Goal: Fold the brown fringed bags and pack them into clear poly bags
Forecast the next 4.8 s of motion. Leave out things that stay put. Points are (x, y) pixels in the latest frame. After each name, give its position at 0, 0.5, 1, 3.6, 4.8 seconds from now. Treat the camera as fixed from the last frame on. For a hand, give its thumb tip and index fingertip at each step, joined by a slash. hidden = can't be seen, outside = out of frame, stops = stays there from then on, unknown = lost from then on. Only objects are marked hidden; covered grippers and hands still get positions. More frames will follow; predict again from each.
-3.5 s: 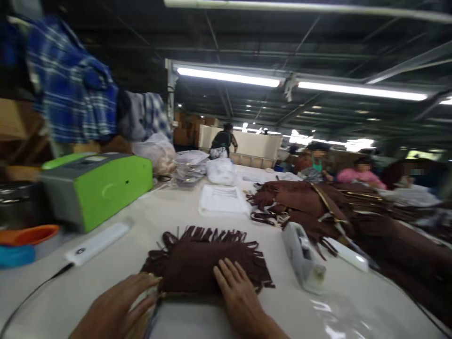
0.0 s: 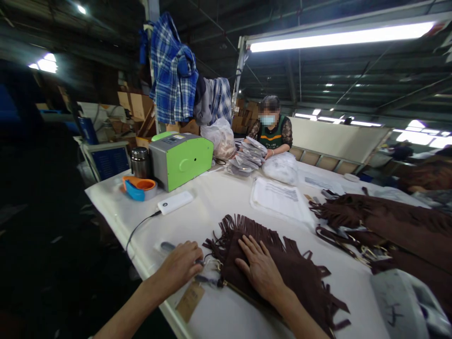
brown fringed bag: (274, 271) (269, 277) (270, 274) (273, 263) (284, 267)
brown cardboard hang tag: (189, 300) (189, 300) (196, 284) (181, 265) (181, 265)
left hand: (198, 265)/(200, 263) (189, 271)/(189, 268) (185, 297)/(193, 279) (206, 273)/(209, 274) unknown
right hand: (237, 260)/(239, 241) (213, 281)/(204, 277) (232, 317)/(226, 323) (224, 239)/(218, 236) (266, 258)/(264, 240)

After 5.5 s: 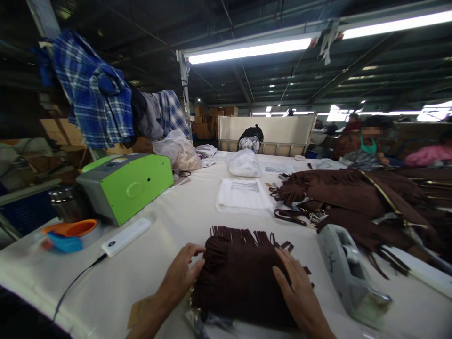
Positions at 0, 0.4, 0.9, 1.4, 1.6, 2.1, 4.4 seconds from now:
brown fringed bag: (244, 278) (238, 274) (232, 273) (228, 273) (231, 274) (228, 272) (222, 267)
left hand: (206, 264)/(212, 254) (208, 269)/(218, 258) (193, 252)/(199, 252) (184, 256)/(189, 252) (188, 269)/(196, 265) (191, 243)/(193, 231) (240, 263)/(241, 241)
right hand: (274, 270)/(274, 253) (257, 273)/(259, 257) (255, 273)/(256, 256) stops

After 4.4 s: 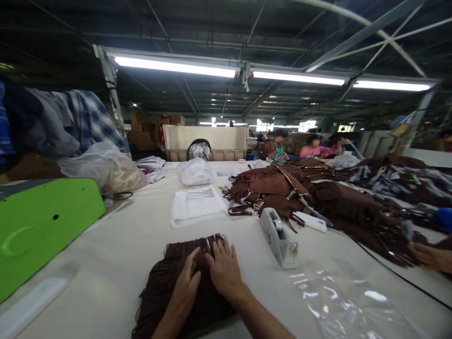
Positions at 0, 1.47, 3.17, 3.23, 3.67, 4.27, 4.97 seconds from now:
brown fringed bag: (185, 287) (192, 282) (190, 276) (183, 282) (186, 287) (177, 291) (183, 311)
left hand: (203, 272)/(202, 250) (176, 284)/(166, 264) (158, 277)/(162, 271) (157, 269)/(160, 265) (161, 270)/(163, 270) (134, 318)/(139, 315) outside/(128, 318)

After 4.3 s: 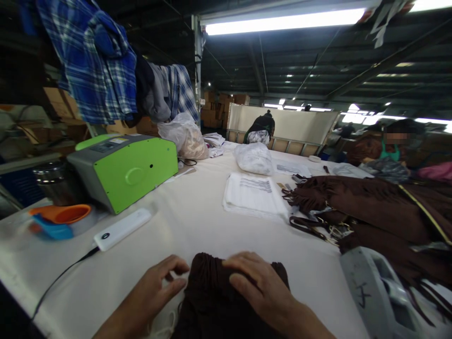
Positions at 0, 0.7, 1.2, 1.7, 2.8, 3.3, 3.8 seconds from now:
brown fringed bag: (227, 297) (231, 324) (237, 327) (237, 332) (240, 327) (240, 330) (239, 334)
brown cardboard hang tag: hidden hidden (131, 336) (131, 336) (134, 317) (209, 276) (199, 282)
left hand: (185, 287)/(189, 286) (170, 303)/(181, 280) outside/(243, 325) (209, 288)/(210, 287) (134, 320)/(151, 305) (206, 275)/(215, 262) (202, 268)/(210, 260)
right hand: (230, 283)/(222, 272) (254, 309)/(241, 277) (263, 309)/(259, 272) (266, 330)/(260, 291) outside unknown

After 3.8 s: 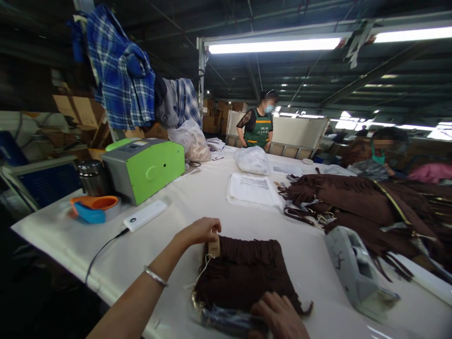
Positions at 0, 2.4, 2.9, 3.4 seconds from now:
left hand: (215, 239)/(221, 234) (214, 249)/(208, 234) (216, 243)/(212, 226) outside/(305, 298)

